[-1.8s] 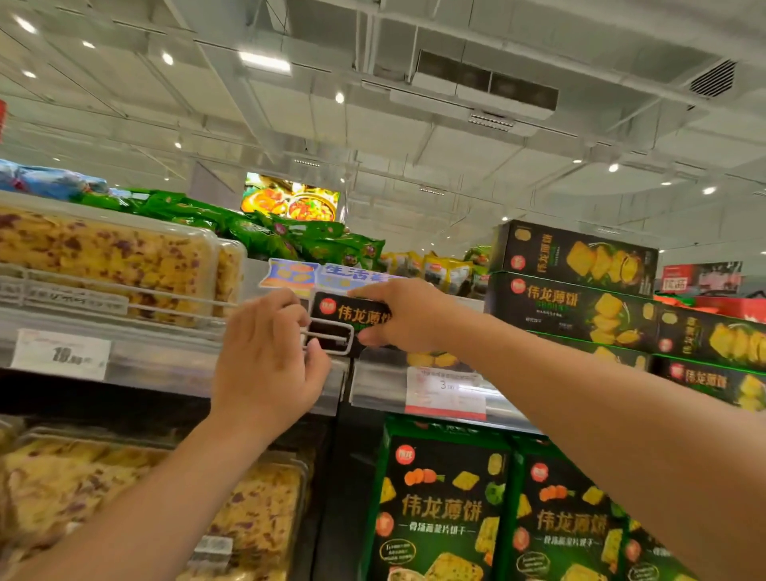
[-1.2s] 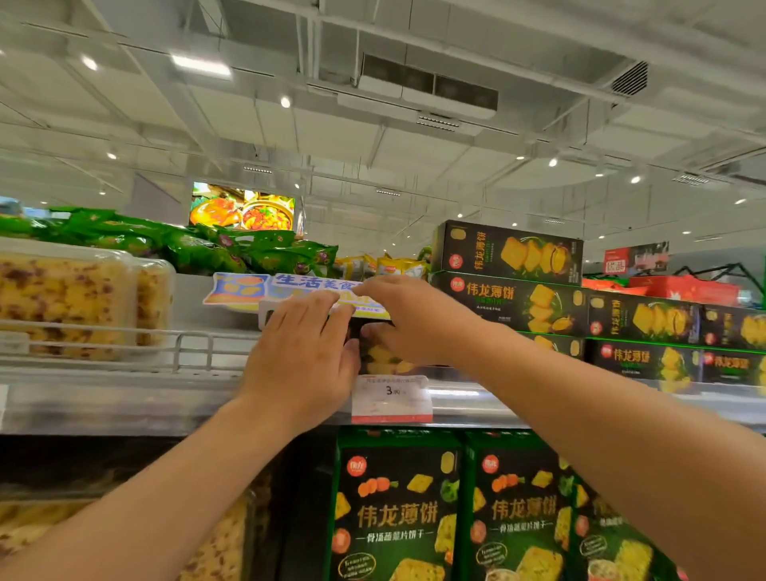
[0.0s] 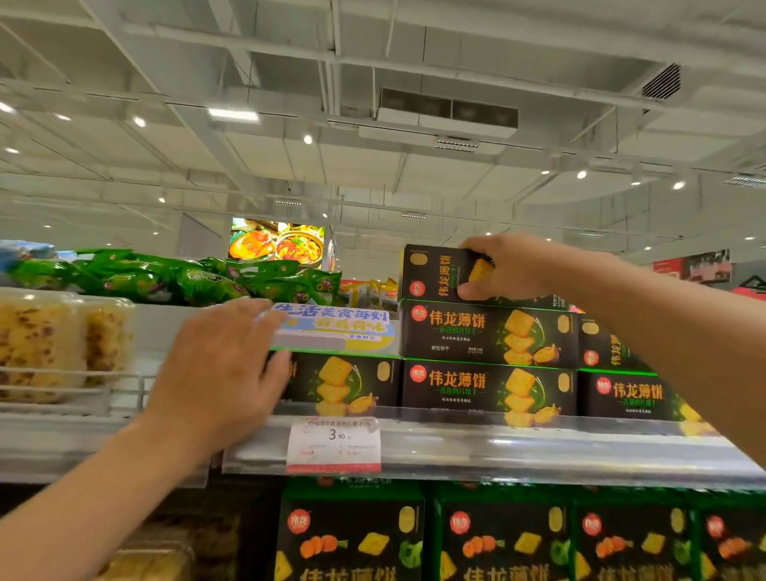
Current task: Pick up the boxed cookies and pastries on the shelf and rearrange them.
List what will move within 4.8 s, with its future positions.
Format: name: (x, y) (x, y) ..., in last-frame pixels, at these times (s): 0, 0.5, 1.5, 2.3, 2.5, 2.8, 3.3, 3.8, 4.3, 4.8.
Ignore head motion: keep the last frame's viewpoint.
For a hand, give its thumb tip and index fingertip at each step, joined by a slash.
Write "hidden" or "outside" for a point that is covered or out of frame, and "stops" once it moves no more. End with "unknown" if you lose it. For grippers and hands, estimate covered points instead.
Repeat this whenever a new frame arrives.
long black cracker box with sideways lettering: (482, 276) (426, 229) (326, 319) (303, 306) (303, 306) (303, 306) hidden hidden hidden hidden
left hand: (283, 353)/(273, 321) (251, 362)/(241, 321) (234, 367)/(237, 318) (252, 382)/(232, 329) (418, 447)/(413, 403) (619, 501)/(594, 441) (748, 494)/(706, 435) (759, 486)/(715, 456) outside outside
right hand: (450, 288)/(453, 254) (393, 240)/(400, 197) (273, 332)/(293, 292) (435, 385)/(430, 320) (608, 429)/(598, 372) outside/(739, 419) outside/(758, 429) outside outside outside

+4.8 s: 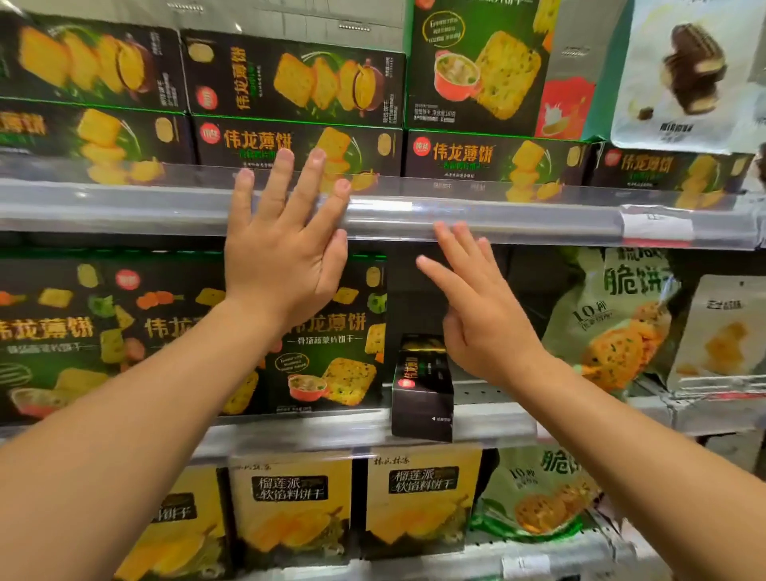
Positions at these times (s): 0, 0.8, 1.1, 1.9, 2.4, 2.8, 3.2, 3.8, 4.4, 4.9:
long black cracker box: (423, 386) (435, 360) (477, 316) (447, 301) (328, 55) outside outside stops
tall black and green cracker box: (479, 58) (479, 58) (479, 58) (479, 58) (479, 58) (479, 58) (479, 58) (479, 58) (481, 20) outside
left hand: (341, 225)/(338, 176) (337, 232)/(335, 185) (447, 263)/(423, 210) (378, 366)/(386, 231) (236, 234)/(230, 165) (212, 198)/(220, 170) (217, 204)/(223, 170) (293, 183)/(290, 189) (358, 174)/(338, 199) (357, 173)/(334, 200)
right hand: (460, 303)/(426, 255) (443, 396)/(441, 339) (462, 371)/(478, 312) (451, 324)/(429, 246) (339, 94)/(334, 27) outside (237, 3)/outside outside outside outside

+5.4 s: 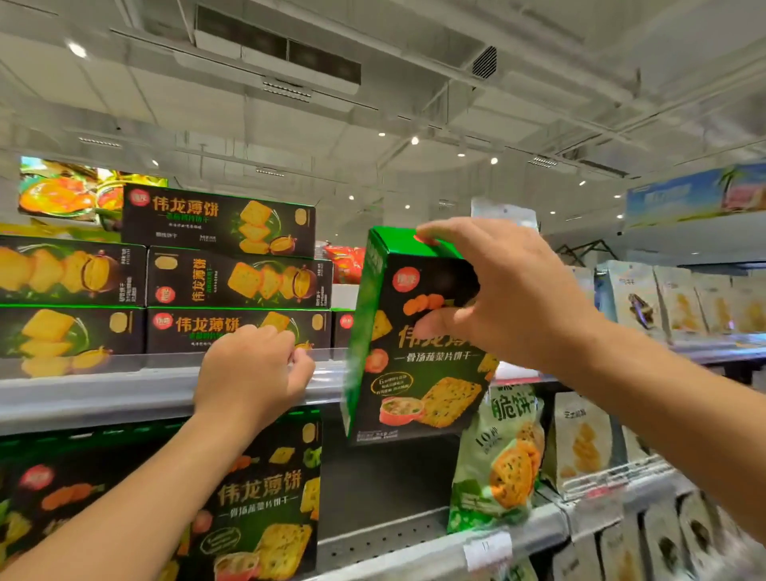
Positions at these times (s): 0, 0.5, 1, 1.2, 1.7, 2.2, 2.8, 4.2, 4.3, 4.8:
long black cracker box: (219, 222) (219, 222) (219, 222) (219, 222) (219, 222) (218, 223) (289, 198) (396, 289) (397, 288) (391, 288)
tall black and green cracker box: (421, 335) (387, 480) (375, 481) (369, 482) (376, 479) stops
left hand: (300, 353)/(277, 376) (298, 357)/(275, 369) (298, 357)/(274, 368) (298, 357)/(274, 368) (296, 360)/(276, 374) (298, 362)/(281, 371) (299, 364)/(280, 375) (324, 363)/(304, 371) (323, 363)/(303, 373) (319, 363)/(299, 375)
right hand: (416, 333)/(422, 233) (400, 486)/(396, 429) (353, 455)/(354, 402) (345, 456)/(349, 407) (341, 444)/(325, 417) (238, 255)/(244, 175) (326, 229)/(311, 158) (414, 308)/(398, 261) (415, 307)/(400, 255) (528, 408)/(507, 372)

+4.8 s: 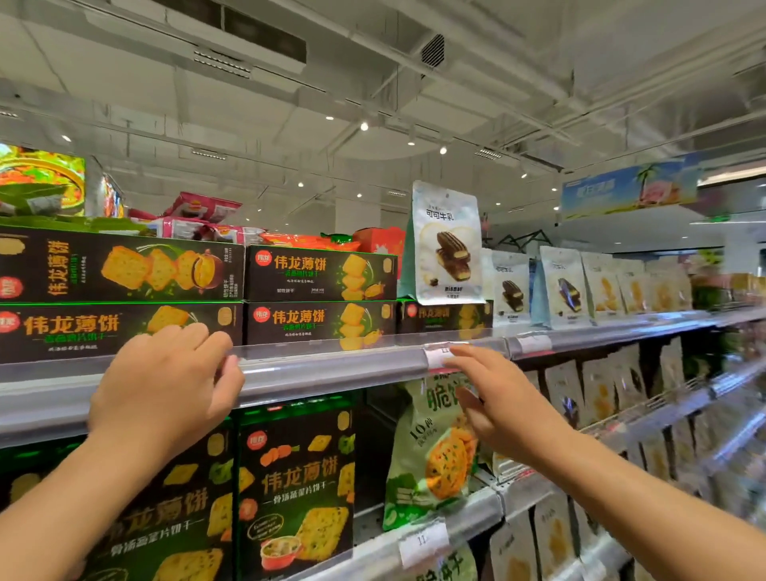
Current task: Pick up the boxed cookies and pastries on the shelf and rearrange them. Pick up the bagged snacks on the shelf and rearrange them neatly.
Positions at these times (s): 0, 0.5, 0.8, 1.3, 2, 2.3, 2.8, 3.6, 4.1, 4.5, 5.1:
white chocolate biscuit pouch: (446, 243) (446, 243) (446, 243) (446, 243) (452, 243) (502, 247) (509, 275) (515, 286) stops
left hand: (227, 362)/(204, 376) (424, 380)/(406, 353) (452, 380)/(447, 342) (454, 366)/(439, 336) (463, 308)/(452, 287) (512, 225)/(507, 205) (520, 249)/(526, 238) (540, 271)/(535, 242) (546, 367)/(535, 340) (550, 395)/(556, 360) (520, 400)/(501, 368)
right hand: (462, 396)/(441, 360) (508, 364)/(499, 326) (492, 375)/(480, 337) (495, 313)/(489, 296) (476, 273)/(478, 277) (532, 280)/(540, 277) (537, 294)/(552, 301) (553, 309)/(548, 290) (566, 372)/(560, 336) (568, 372)/(561, 336) (573, 376)/(562, 339)

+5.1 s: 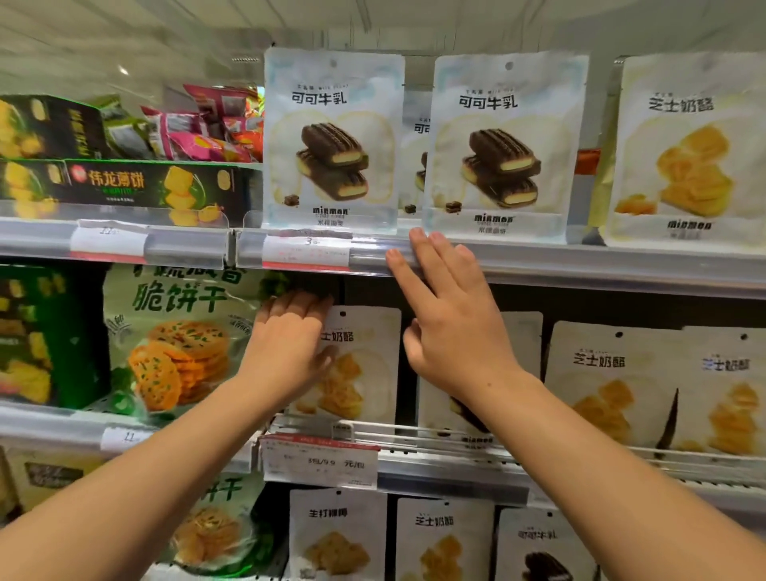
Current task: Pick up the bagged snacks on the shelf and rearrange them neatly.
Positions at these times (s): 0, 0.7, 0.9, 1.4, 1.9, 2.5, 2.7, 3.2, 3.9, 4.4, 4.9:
white cheese biscuit pouch: (341, 374) (345, 374) (402, 444) outside outside outside outside outside outside outside outside
left hand: (336, 340)/(327, 287) (332, 308)/(338, 300) (393, 311)/(398, 300) outside/(762, 551) outside outside outside outside outside outside outside
right hand: (418, 326)/(400, 251) (353, 317)/(351, 299) (428, 345)/(433, 342) outside outside outside outside outside outside outside outside

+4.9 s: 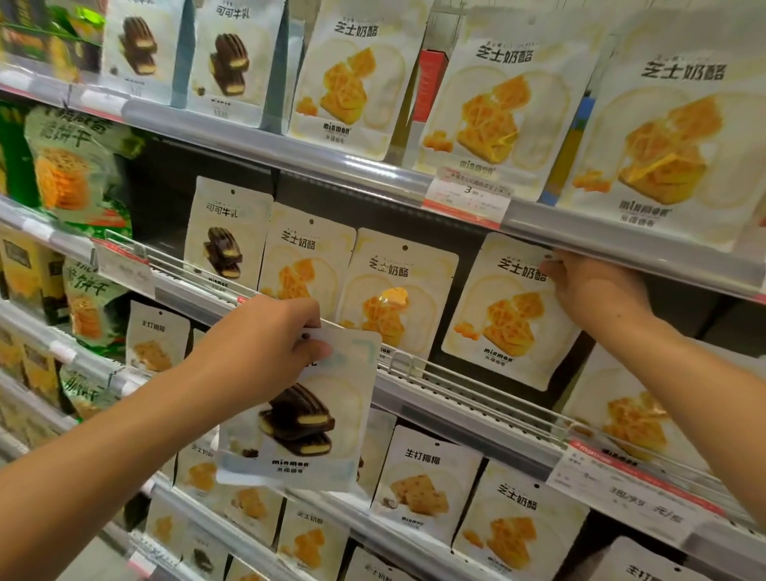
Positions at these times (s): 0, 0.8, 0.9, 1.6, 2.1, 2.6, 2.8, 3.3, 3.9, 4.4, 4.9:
white cheese biscuit pouch: (512, 311) (498, 344) (499, 344) hidden hidden hidden hidden hidden hidden hidden hidden
white chocolate biscuit pouch: (299, 410) (330, 428) (334, 430) (162, 445) (37, 303) (96, 185) (126, 184) (159, 212) (147, 201) stops
left hand: (330, 337)/(315, 330) (357, 359)/(340, 356) (362, 362)/(344, 360) (100, 436)/(45, 386) (11, 335)/outside (86, 207)/(72, 192) (120, 205)/(110, 190) (143, 232)/(138, 217) (97, 231)/(118, 234) (79, 330)/(101, 322) (129, 321)/(117, 323)
right hand: (540, 264)/(549, 253) (520, 302)/(526, 278) (513, 300)/(513, 264) (195, 368)/(194, 365) (52, 253)/(54, 252) (99, 160)/(101, 158) (120, 159)/(125, 156) (163, 183)/(177, 173) (137, 246)/(142, 234) (150, 276)/(158, 247) (153, 279)/(157, 248)

